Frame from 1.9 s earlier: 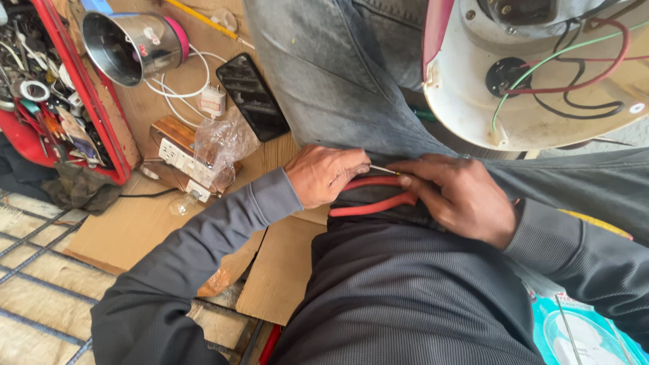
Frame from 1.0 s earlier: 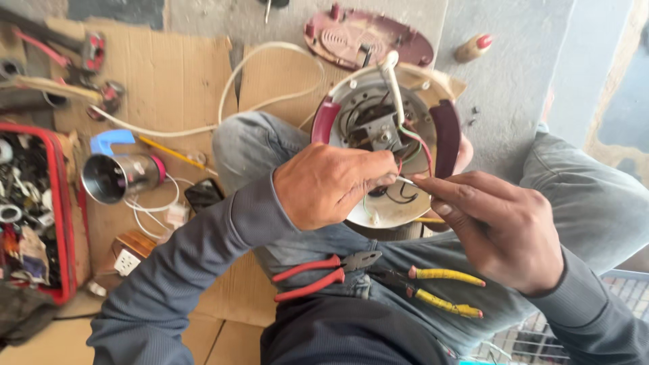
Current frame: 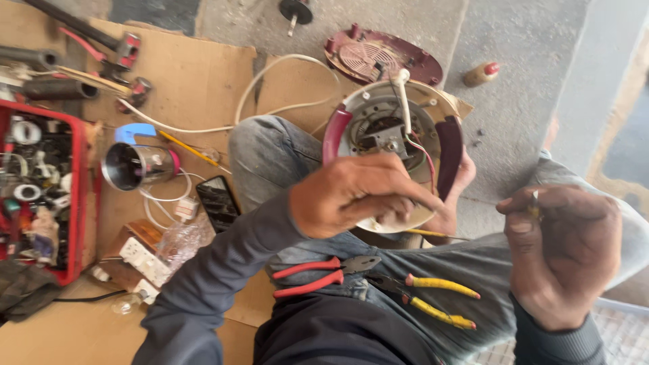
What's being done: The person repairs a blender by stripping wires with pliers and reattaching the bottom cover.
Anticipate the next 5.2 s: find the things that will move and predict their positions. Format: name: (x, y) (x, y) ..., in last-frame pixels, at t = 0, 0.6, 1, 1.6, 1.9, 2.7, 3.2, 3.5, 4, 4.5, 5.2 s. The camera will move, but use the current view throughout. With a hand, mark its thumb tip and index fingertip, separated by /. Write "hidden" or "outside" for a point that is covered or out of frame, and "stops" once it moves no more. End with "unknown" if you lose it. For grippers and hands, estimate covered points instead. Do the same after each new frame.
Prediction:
small yellow screwdriver: (534, 209) (479, 223) (451, 230) (472, 231) (481, 227) (517, 210) (503, 208) (501, 206) (468, 230) (525, 201) (493, 191)
red wire: (430, 167) (430, 167) (423, 160) (413, 143) (420, 152) (423, 147) (422, 151) (421, 152) (426, 154) (422, 149) (421, 155)
left hand: (399, 205)/(425, 198) (315, 158)/(320, 148) (402, 189)/(408, 177) (434, 186)/(447, 167) (432, 198)/(449, 172) (420, 187)/(434, 164) (421, 192)/(432, 171) (420, 199)/(429, 183) (420, 200)/(430, 183) (392, 178)/(398, 164) (375, 173)/(382, 164)
right hand: (516, 211)/(549, 204) (462, 216)/(474, 201) (423, 207)/(442, 198) (475, 192)/(482, 193) (478, 185)/(488, 193) (461, 201)/(494, 195) (450, 213)/(477, 204) (452, 214)/(474, 204) (474, 222)/(481, 216) (489, 193)/(491, 177) (451, 197)/(445, 175)

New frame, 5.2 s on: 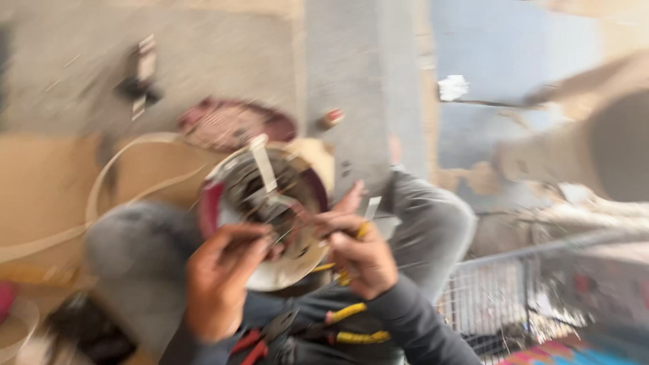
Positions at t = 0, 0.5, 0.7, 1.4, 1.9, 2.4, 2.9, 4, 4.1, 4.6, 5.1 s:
small yellow screwdriver: (365, 223) (348, 217) (354, 220) (335, 214) (329, 230) (330, 229) (325, 213) (339, 256) (337, 260) (337, 265) (328, 266)
red wire: (298, 211) (306, 206) (300, 203) (286, 202) (283, 199) (283, 199) (281, 203) (285, 213) stops
left hand: (261, 243)/(265, 231) (253, 246)/(256, 234) (255, 245)/(256, 232) (259, 237)/(255, 227) (266, 240)/(258, 228) (262, 241)/(259, 228) (268, 248)/(266, 236) (269, 249)/(266, 234) (269, 248)/(267, 235) (264, 248)/(260, 235) (260, 258)/(262, 244)
right hand: (336, 238)/(325, 220) (325, 222)/(323, 214) (318, 227)/(322, 217) (296, 240)/(306, 218) (287, 238)/(309, 221) (288, 236)/(298, 214) (293, 239)/(293, 230) (285, 244)/(322, 236) (283, 243)/(320, 236) (292, 240)/(325, 236) (285, 245)/(312, 236)

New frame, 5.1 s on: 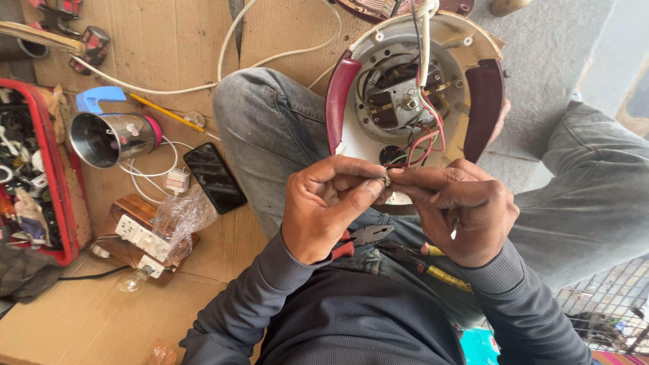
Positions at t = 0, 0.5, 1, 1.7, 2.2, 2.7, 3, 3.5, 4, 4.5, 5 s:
small yellow screwdriver: (454, 225) (541, 65) (513, 75) (502, 89) stops
yellow-handled pliers: (430, 264) (430, 264) (430, 264) (430, 264) (418, 268) (448, 270) (435, 235) (426, 231) (419, 228) (415, 228) (411, 237)
red wire: (431, 145) (425, 150) (412, 154) (419, 153) (430, 143) (430, 141) (429, 141) (428, 138) (428, 138) (430, 142) (435, 140)
left hand: (372, 187)/(379, 170) (368, 185)/(374, 177) (370, 190)/(374, 181) (378, 188)/(375, 178) (397, 184)/(380, 176) (398, 183)/(380, 177) (399, 184)/(379, 180) (396, 184)/(375, 179) (398, 187)/(372, 188) (398, 186)/(369, 189) (395, 181)/(368, 183)
right hand: (406, 181)/(452, 185) (536, 83)/(540, 47) (519, 85)/(522, 78) (449, 251)/(457, 231) (434, 296)/(424, 261) (447, 311)/(436, 275) (432, 279)/(428, 245) (412, 269)/(416, 234) (398, 252)/(401, 225) (392, 248)/(397, 224) (395, 272)/(397, 224)

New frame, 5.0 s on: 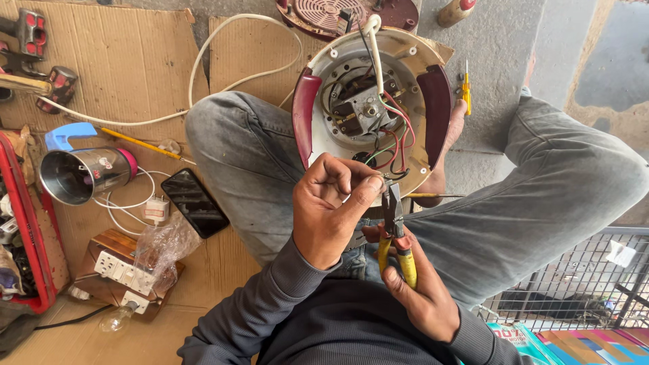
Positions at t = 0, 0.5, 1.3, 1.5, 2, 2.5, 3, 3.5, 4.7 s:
yellow-handled pliers: (396, 235) (395, 224) (393, 216) (390, 218) (392, 217) (394, 220) (434, 285) (419, 278) (419, 278)
red wire: (404, 140) (397, 135) (390, 134) (390, 135) (386, 135) (385, 135) (384, 145) (380, 152) (392, 146)
left hand: (372, 183)/(347, 187) (370, 186)/(343, 191) (367, 192)/(341, 195) (368, 192)/(341, 196) (369, 194)/(342, 199) (370, 197)/(344, 201) (368, 200)/(342, 204) (369, 206)/(343, 208) (372, 232)/(373, 205)
right hand: (385, 270)/(381, 224) (382, 260)/(383, 210) (377, 257)/(380, 208) (376, 259)/(374, 212) (380, 260)/(378, 209) (379, 262)/(380, 211) (445, 320)/(428, 256) (424, 263)/(424, 236) (496, 171)/(492, 165)

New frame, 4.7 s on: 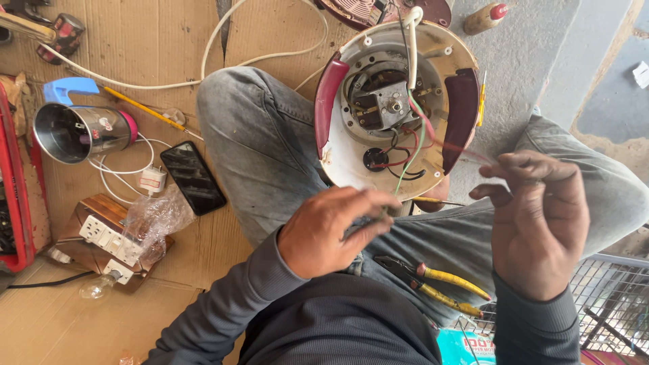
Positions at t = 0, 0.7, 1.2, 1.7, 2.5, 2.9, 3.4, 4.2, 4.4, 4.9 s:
yellow-handled pliers: (431, 283) (417, 276) (446, 288) (454, 179) (456, 173) (468, 177) (418, 175) (396, 133) (401, 131) (430, 209)
thin green wire: (414, 155) (380, 147) (404, 132) (362, 123) (407, 117) (404, 99) (360, 95) (357, 107) (357, 106) (92, 46)
red wire: (446, 145) (398, 157) stops
left hand: (388, 230)/(394, 203) (378, 162)/(374, 122) (393, 148)/(388, 135) (341, 133)/(337, 123) (391, 136)/(382, 126) (404, 145)/(386, 114) (358, 122)/(353, 117) (347, 136)/(348, 139) (344, 132)/(343, 135) (218, 88)/(128, 47)
right hand: (527, 187)/(523, 180) (442, 301)/(420, 265) (450, 313)/(450, 289) (478, 218)/(454, 181) (473, 205)/(460, 193) (471, 220)/(470, 198) (461, 201)/(427, 164) (433, 155)/(403, 118) (432, 164)/(409, 132) (473, 257)/(460, 228)

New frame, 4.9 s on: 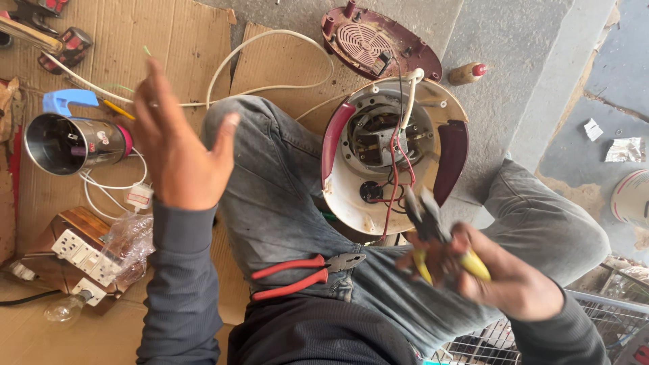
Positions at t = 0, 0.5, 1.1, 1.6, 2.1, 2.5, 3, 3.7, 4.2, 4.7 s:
yellow-handled pliers: (440, 241) (406, 342) (404, 324) stops
maroon vented bottom cover: (380, 45) (380, 45) (380, 45) (388, 42) (328, 65) (346, 106) (370, 112) (383, 129) (391, 139) (426, 203)
thin green wire: (137, 71) (206, 97) stops
red wire: (393, 193) (393, 193) (393, 193) (398, 194) (414, 169) (411, 163) (409, 159) (406, 152) hidden hidden
white power cord: (224, 63) (224, 63) (224, 63) (224, 63) (190, 136) (212, 176) (216, 166) (213, 142) (217, 145) (205, 150)
left hand: (237, 116)/(162, 72) (342, 84)/(335, 50) (312, 62)/(308, 54) (351, 45)/(346, 30) (271, 128)/(217, 87) (295, 186)/(236, 157) (311, 195)/(265, 170) (313, 202)/(295, 172) (302, 210)/(320, 168) (360, 232)/(371, 243)
right hand: (466, 285)/(452, 258) outside/(408, 346) (411, 331)/(412, 318) (393, 275)/(377, 247) (435, 224)/(440, 206) (390, 207)/(398, 197) (375, 202)/(386, 198) (375, 202)/(380, 199) (364, 195)/(369, 173) (518, 221)/(490, 162)

